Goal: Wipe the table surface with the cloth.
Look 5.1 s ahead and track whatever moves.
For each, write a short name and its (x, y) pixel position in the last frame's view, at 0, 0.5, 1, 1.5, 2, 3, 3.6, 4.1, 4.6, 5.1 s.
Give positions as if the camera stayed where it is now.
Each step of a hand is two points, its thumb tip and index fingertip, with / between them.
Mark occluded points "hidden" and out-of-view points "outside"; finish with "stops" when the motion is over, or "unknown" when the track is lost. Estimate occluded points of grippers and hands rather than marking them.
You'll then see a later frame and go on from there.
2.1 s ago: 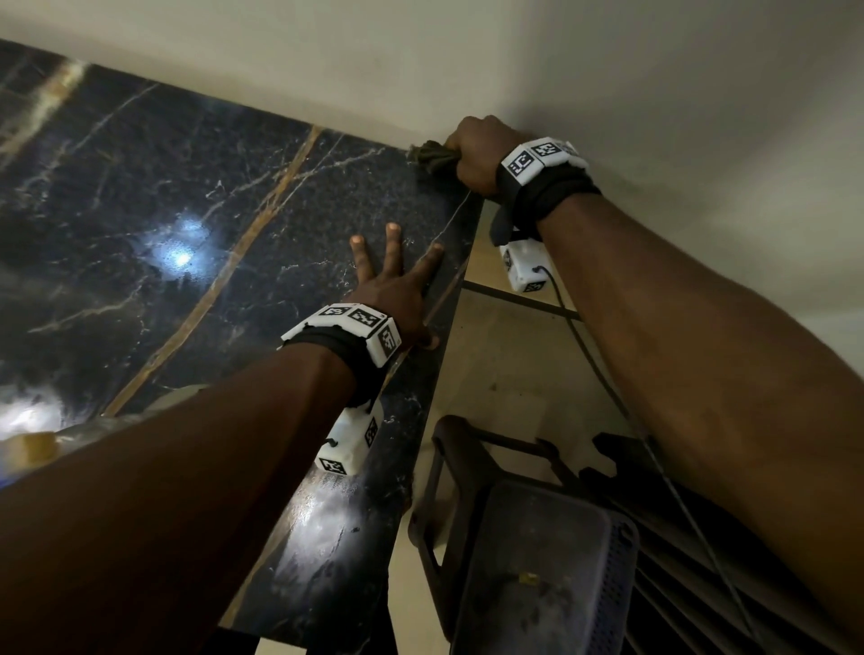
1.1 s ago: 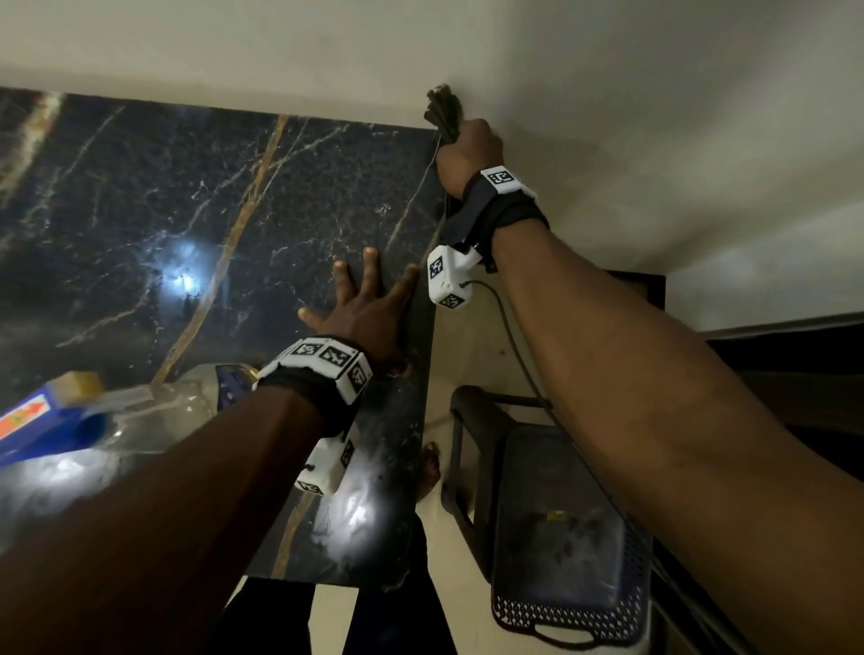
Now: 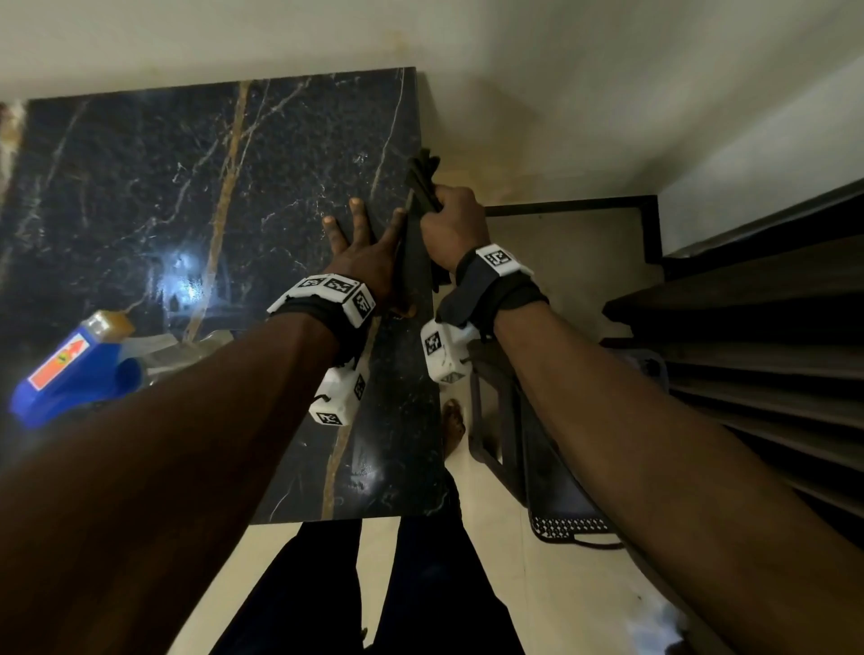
olive green cloth: (425, 186) (421, 248) (423, 272) (429, 394) (437, 473) (433, 524) (352, 542) (367, 539) (281, 541) (198, 548)
left hand: (411, 312)/(399, 211) (413, 312)/(399, 212) (434, 384)/(411, 314) (419, 467)/(409, 357) (420, 463)/(407, 354) (351, 519)/(410, 429) (249, 507)/(331, 484) (250, 506)/(332, 481) (249, 508)/(330, 483) (214, 525)/(271, 512)
right hand: (428, 217)/(418, 212) (432, 280)/(425, 279) (427, 299)/(419, 288) (441, 414)/(428, 390) (457, 508)/(443, 493) (436, 534)/(429, 527) (349, 541)/(350, 529) (368, 546)/(370, 529) (267, 557)/(274, 532) (186, 566)/(189, 539)

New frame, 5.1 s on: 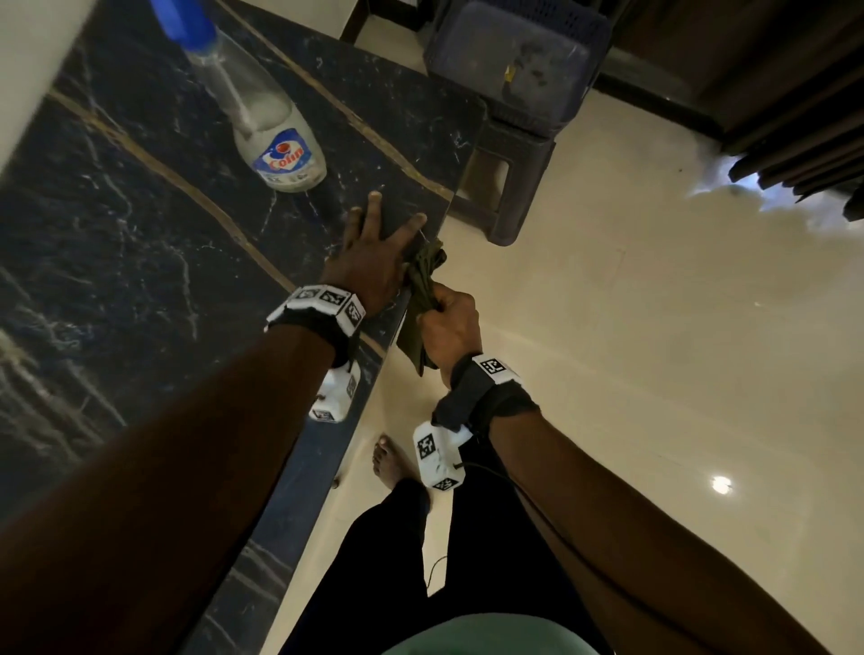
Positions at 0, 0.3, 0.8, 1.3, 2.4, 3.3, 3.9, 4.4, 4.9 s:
olive green cloth: (420, 300) (411, 317) (413, 308) (377, 390) (360, 427) (294, 599) (272, 638) outside outside
left hand: (410, 286)/(420, 221) (366, 394)/(375, 309) (349, 408)/(369, 320) (351, 402)/(369, 316) (280, 557)/(302, 467) (275, 577)/(290, 502) outside/(257, 570) stops
right hand: (430, 318)/(410, 307) (417, 323)/(403, 314) (411, 314)/(401, 307) (389, 411)/(373, 400) (362, 447)/(360, 405) (304, 616)/(293, 574) (265, 653)/(263, 623) outside outside

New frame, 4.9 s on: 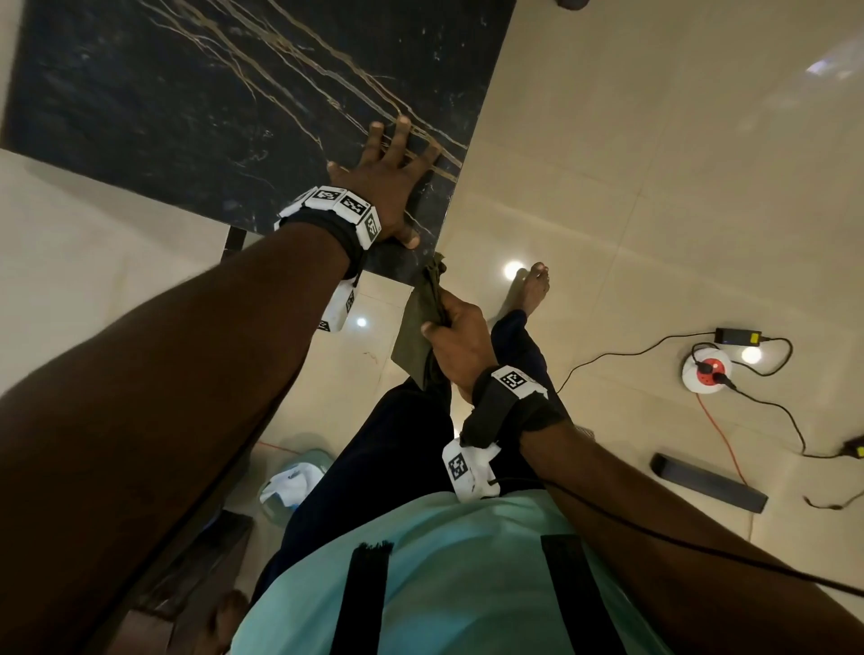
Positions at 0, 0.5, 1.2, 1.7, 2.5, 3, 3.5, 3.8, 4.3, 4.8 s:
olive green cloth: (421, 324) (461, 254) (406, 36) (302, 70) (362, 277) (425, 279) (431, 281) (379, 272) (335, 256) (287, 242)
left hand: (412, 248)/(432, 150) (416, 243)/(383, 177) (417, 147)/(352, 132) (393, 143)/(331, 163) (429, 164)/(361, 220) (430, 161)/(364, 220) (432, 160)/(370, 217) (432, 163)/(362, 222) (429, 162)/(362, 221) (387, 139)/(306, 188)
right hand: (431, 327)/(420, 301) (476, 250)/(452, 231) (416, 16)/(381, 35) (307, 46)/(288, 90) (333, 255)/(359, 279) (387, 265)/(427, 289) (391, 269)/(427, 290) (346, 249)/(381, 273) (302, 234)/(333, 263) (251, 217)/(281, 245)

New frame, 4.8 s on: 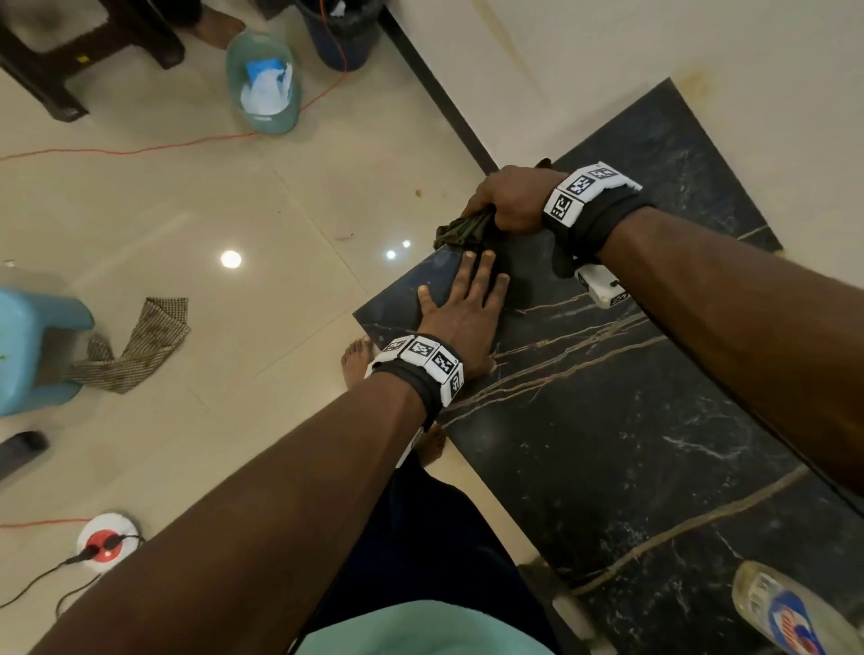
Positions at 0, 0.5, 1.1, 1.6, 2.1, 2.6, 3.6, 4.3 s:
olive green cloth: (467, 230) (481, 219) (518, 193) (569, 155) (580, 149) (607, 127) (710, 93) (705, 97)
left hand: (492, 367)/(498, 277) (499, 355)/(515, 280) (526, 334)/(553, 236) (533, 334)/(553, 236) (611, 261)/(623, 169) (624, 234)/(652, 150) (622, 235)/(669, 147) (626, 236)/(671, 148)
right hand: (502, 216)/(469, 224) (505, 210)/(478, 217) (557, 176)/(517, 186) (598, 147)/(563, 154) (618, 134)/(578, 148) (642, 115)/(603, 123) (723, 132)/(697, 123) (719, 133)/(685, 118)

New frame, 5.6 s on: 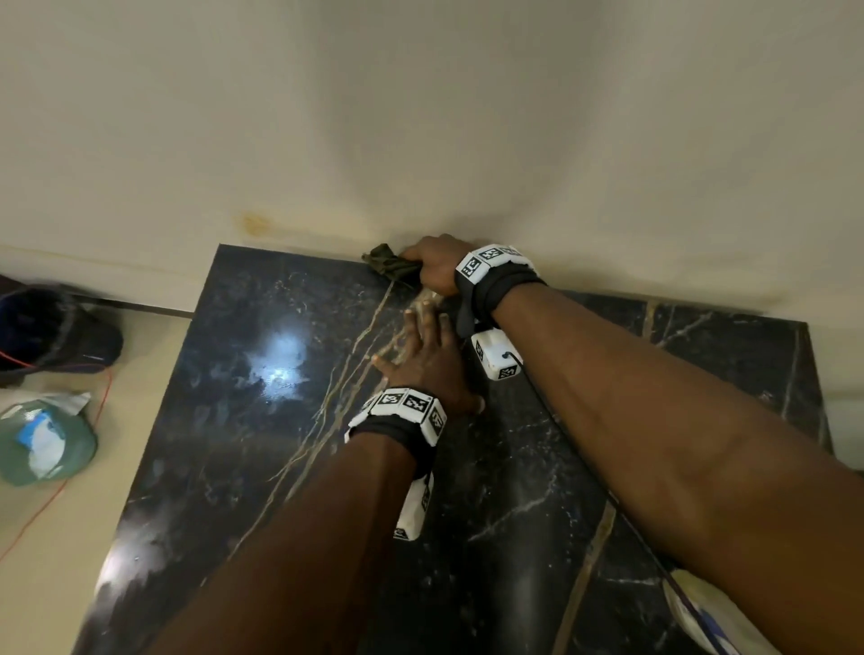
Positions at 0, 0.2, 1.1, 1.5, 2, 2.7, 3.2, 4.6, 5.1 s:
olive green cloth: (391, 262) (407, 265) (438, 271) (501, 278) (584, 289) (632, 294) (658, 303) (735, 314) (736, 311)
left hand: (478, 408)/(443, 315) (489, 412)/(444, 317) (489, 412)/(445, 318) (485, 410)/(443, 315) (498, 407)/(454, 313) (688, 437)/(627, 337) (692, 437)/(631, 336) stops
right hand: (423, 276)/(402, 277) (436, 280)/(421, 280) (469, 287)/(446, 282) (540, 297)/(519, 288) (624, 308)/(599, 300) (687, 310)/(659, 302) (701, 312)/(683, 316) (780, 324)/(766, 322) (792, 331)/(766, 316)

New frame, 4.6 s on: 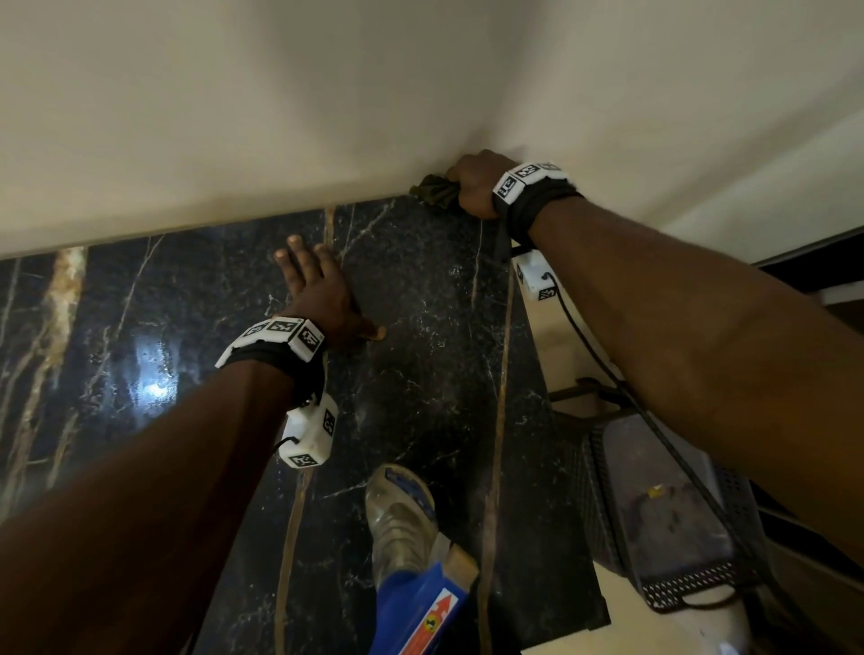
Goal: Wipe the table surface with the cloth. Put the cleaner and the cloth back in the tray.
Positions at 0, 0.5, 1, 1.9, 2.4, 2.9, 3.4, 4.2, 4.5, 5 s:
olive green cloth: (436, 193) (437, 190) (458, 184) (528, 379) (477, 545) (487, 560) (528, 575) stops
clear spray bottle with blue trigger head: (405, 551) (405, 551) (405, 551) (405, 551) (405, 551) (405, 551) (404, 536) (770, 570) (747, 504) (705, 450)
left hand: (385, 337)/(315, 252) (385, 336)/(314, 250) (382, 337)/(315, 249) (330, 402)/(326, 349) (345, 544)/(340, 474) (355, 560)/(350, 482) (329, 542)/(312, 466) (587, 612)/(546, 482) (619, 621)/(562, 477) (611, 613)/(558, 470)
right hand: (452, 194)/(456, 194) (469, 197)/(455, 188) (489, 191)/(479, 181) (558, 438)/(551, 411) (516, 581)/(515, 550) (529, 620)/(549, 580) (373, 565)/(415, 501) (716, 579)/(735, 544) (712, 511)/(723, 497) (673, 452)/(678, 448)

